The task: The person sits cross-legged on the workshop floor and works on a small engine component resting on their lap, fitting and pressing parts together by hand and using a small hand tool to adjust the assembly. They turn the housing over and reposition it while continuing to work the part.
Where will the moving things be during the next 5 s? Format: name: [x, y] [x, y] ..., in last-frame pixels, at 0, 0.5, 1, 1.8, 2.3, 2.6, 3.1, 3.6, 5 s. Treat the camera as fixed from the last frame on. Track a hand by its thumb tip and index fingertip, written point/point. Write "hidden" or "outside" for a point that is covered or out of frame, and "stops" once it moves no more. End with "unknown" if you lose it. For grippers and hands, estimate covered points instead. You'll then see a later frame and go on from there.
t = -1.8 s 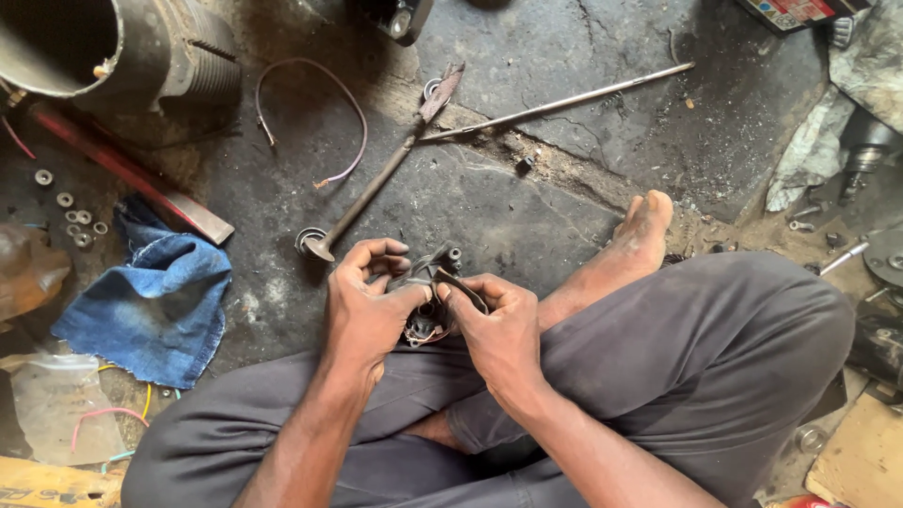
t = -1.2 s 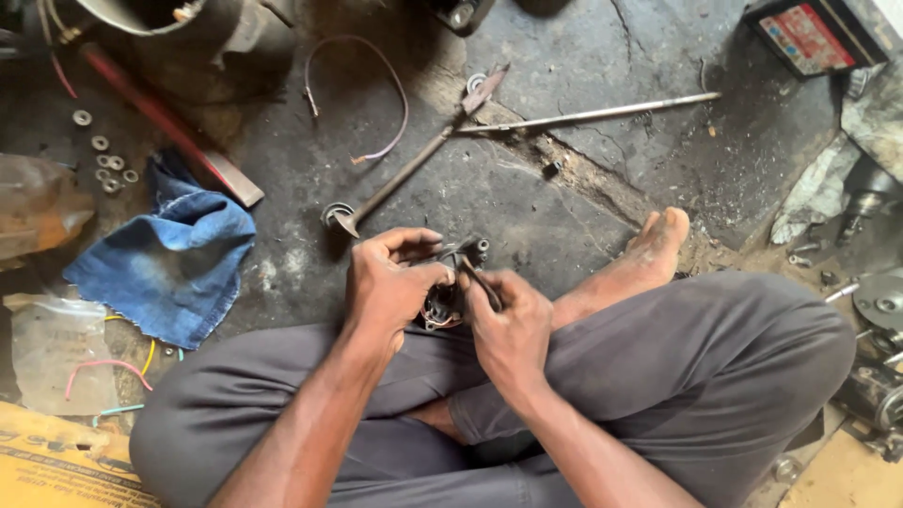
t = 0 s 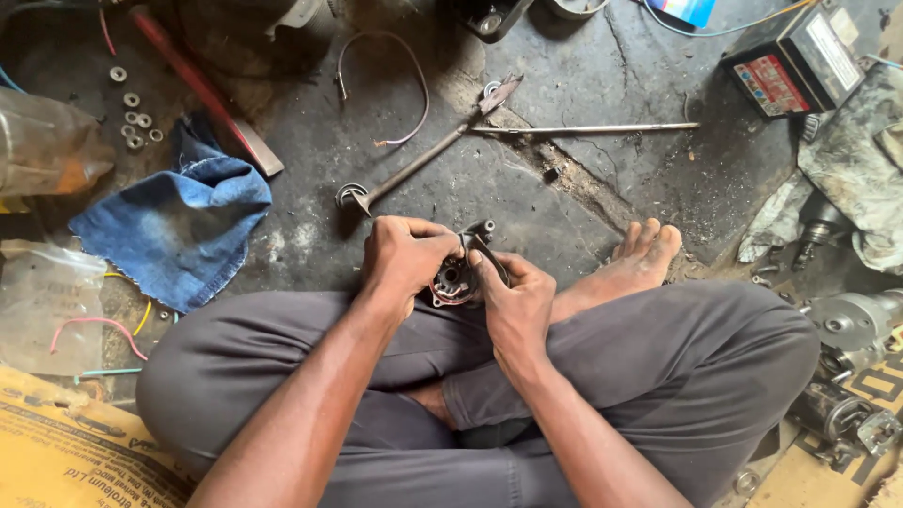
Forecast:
left hand: [451, 243]/[451, 239] [457, 240]/[454, 236] [455, 239]/[454, 236] [462, 235]/[458, 230] [462, 233]/[458, 230] [464, 233]/[462, 229] [467, 230]/[464, 226] [469, 233]/[464, 228] [461, 239]/[471, 226]
right hand: [477, 256]/[476, 252] [475, 249]/[480, 248] [484, 248]/[489, 237] [474, 272]/[488, 239] [475, 263]/[485, 235] [483, 278]/[483, 230] [484, 279]/[485, 227] [483, 287]/[486, 230] [502, 285]/[495, 236]

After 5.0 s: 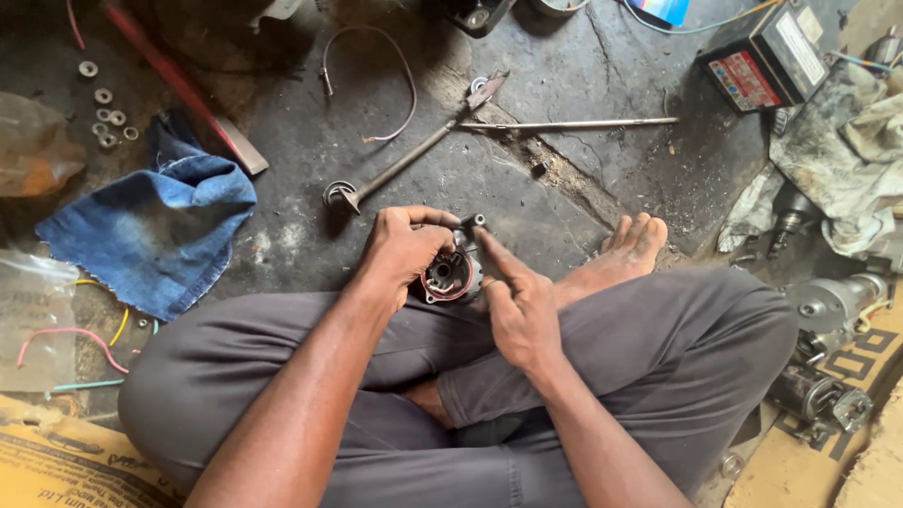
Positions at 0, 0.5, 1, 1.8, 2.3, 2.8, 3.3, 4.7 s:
dark flat abrasive strip tool: hidden [470, 262] hidden hidden hidden [469, 274] [484, 276] [476, 261]
left hand: [448, 239]/[457, 226] [451, 252]/[456, 225] [448, 251]/[450, 208] [451, 246]/[440, 206] [446, 250]/[446, 217] [452, 255]/[444, 222] [447, 255]/[452, 218] [448, 259]/[441, 248]
right hand: [491, 283]/[482, 234] [492, 282]/[471, 241] [502, 271]/[468, 231] [494, 282]/[480, 238] [474, 294]/[468, 240] [486, 293]/[476, 256] [490, 295]/[482, 247] [465, 272]/[480, 228]

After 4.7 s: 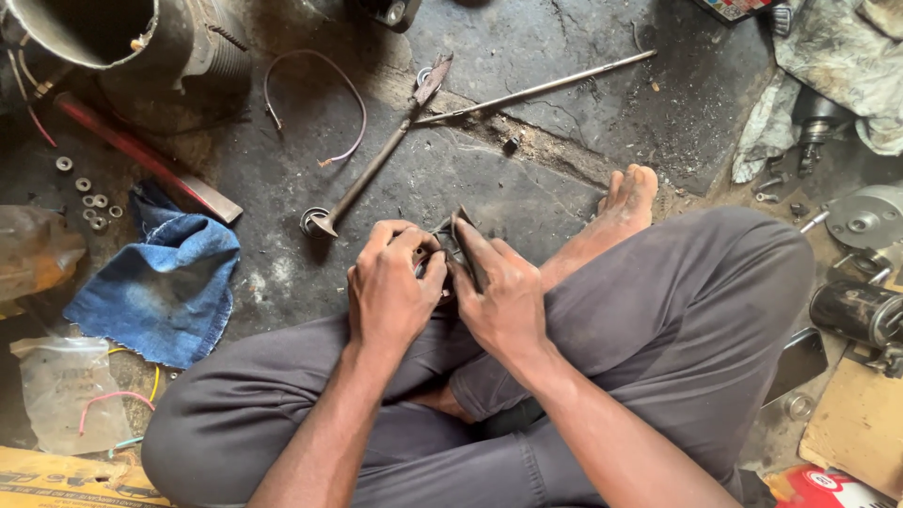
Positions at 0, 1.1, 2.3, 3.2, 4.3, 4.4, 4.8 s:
dark flat abrasive strip tool: [466, 254] [463, 263] [464, 278] [463, 255] [463, 261] [463, 261] hidden
right hand: [458, 266]/[461, 220] [458, 282]/[455, 241] [478, 300]/[461, 254] [462, 296]/[454, 240] [466, 287]/[452, 248] [465, 297]/[451, 246] [463, 301]/[453, 240]

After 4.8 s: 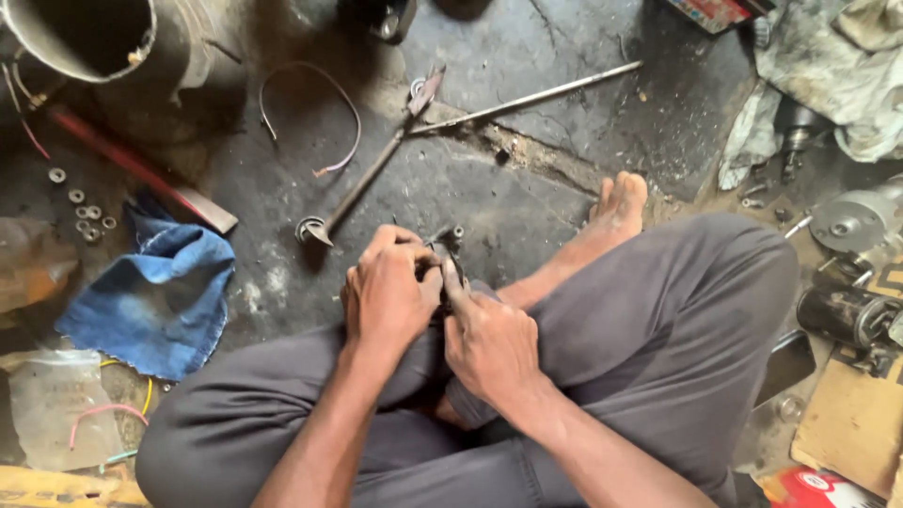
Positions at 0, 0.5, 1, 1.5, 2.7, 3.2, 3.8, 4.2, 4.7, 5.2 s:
small metal motor end housing with red seal: [437, 277] [438, 272] [439, 271] [439, 266] [446, 274] [443, 264] [449, 263] [448, 266] [446, 263] [449, 253]
right hand: [457, 313]/[447, 253] [455, 305]/[449, 248] [456, 303]/[452, 244] [459, 304]/[453, 248] [497, 283]/[485, 232] [457, 284]/[447, 233] [461, 295]/[453, 239] [464, 289]/[456, 238] [460, 295]/[452, 237] [468, 280]/[458, 235]

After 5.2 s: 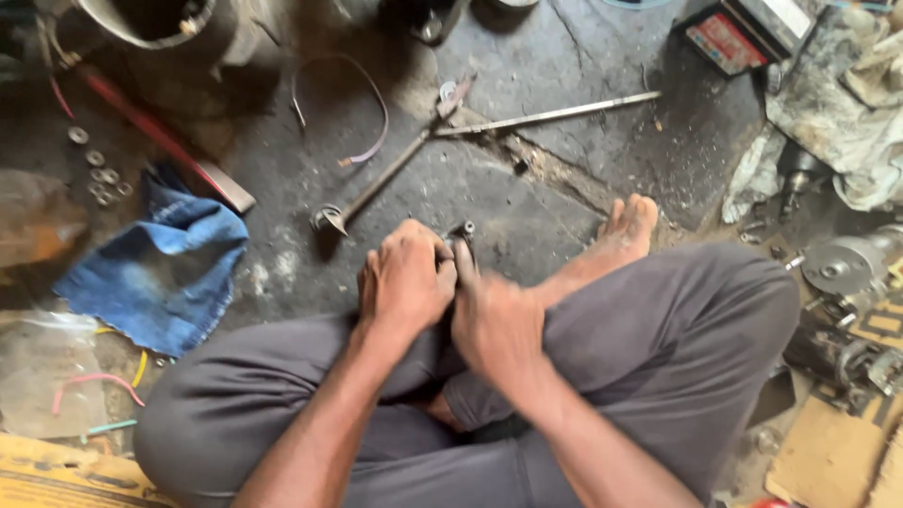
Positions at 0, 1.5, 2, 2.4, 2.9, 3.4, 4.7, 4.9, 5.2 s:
small metal motor end housing with red seal: [451, 265] [450, 268] [453, 270] [452, 273] [456, 272] [449, 273] [446, 290] [441, 288] [439, 285]
dark flat abrasive strip tool: hidden hidden hidden [465, 305] [465, 300] hidden [528, 217] stops
left hand: [448, 262]/[441, 258] [447, 263]/[441, 260] [445, 262]/[441, 257] [445, 262]/[439, 256] [447, 260]/[441, 255] [443, 260]/[437, 254] [432, 281]/[429, 268] stops
right hand: [468, 294]/[462, 248] [464, 298]/[460, 249] [469, 298]/[456, 257] [477, 283]/[454, 250] [471, 293]/[448, 251] [482, 303]/[470, 253] [480, 310]/[460, 215] [478, 304]/[457, 215] [471, 305]/[451, 213]

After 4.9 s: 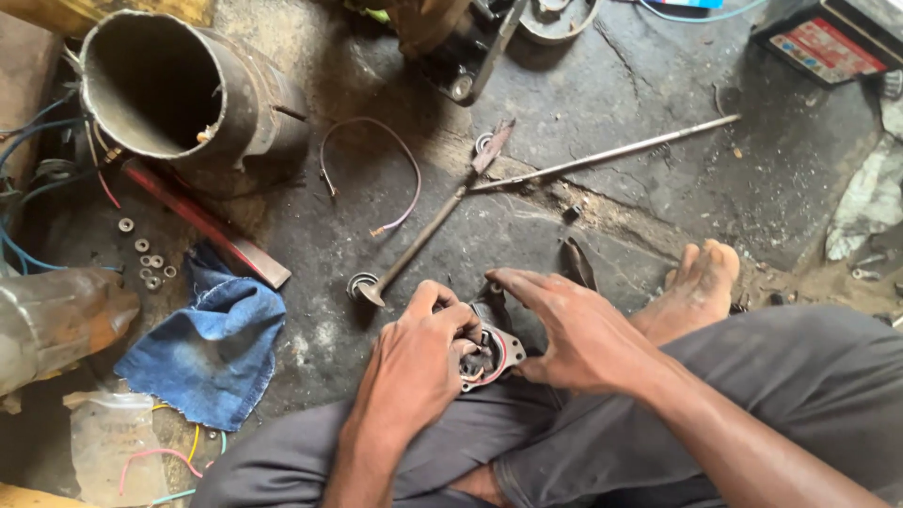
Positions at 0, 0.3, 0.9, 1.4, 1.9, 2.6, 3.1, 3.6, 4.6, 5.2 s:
small metal motor end housing with red seal: [484, 350] [481, 348] [479, 349] [471, 348] [472, 348] [473, 348] [461, 348] [466, 352] stops
left hand: [467, 342]/[469, 327] [471, 351]/[477, 333] [469, 340]/[477, 330] [451, 332]/[467, 316] [467, 360]/[469, 326] [467, 358]/[471, 339] [442, 329]/[442, 314] [459, 358]/[468, 342] [459, 353]/[468, 332] [457, 354]/[478, 307]
right hand: [526, 367]/[498, 267] [518, 368]/[491, 265] [513, 367]/[487, 264] [510, 368]/[483, 265] [509, 368]/[483, 266] [507, 369]/[481, 268] [505, 370]/[475, 266] [498, 368]/[475, 269] [483, 365]/[474, 272] [488, 365]/[471, 271]

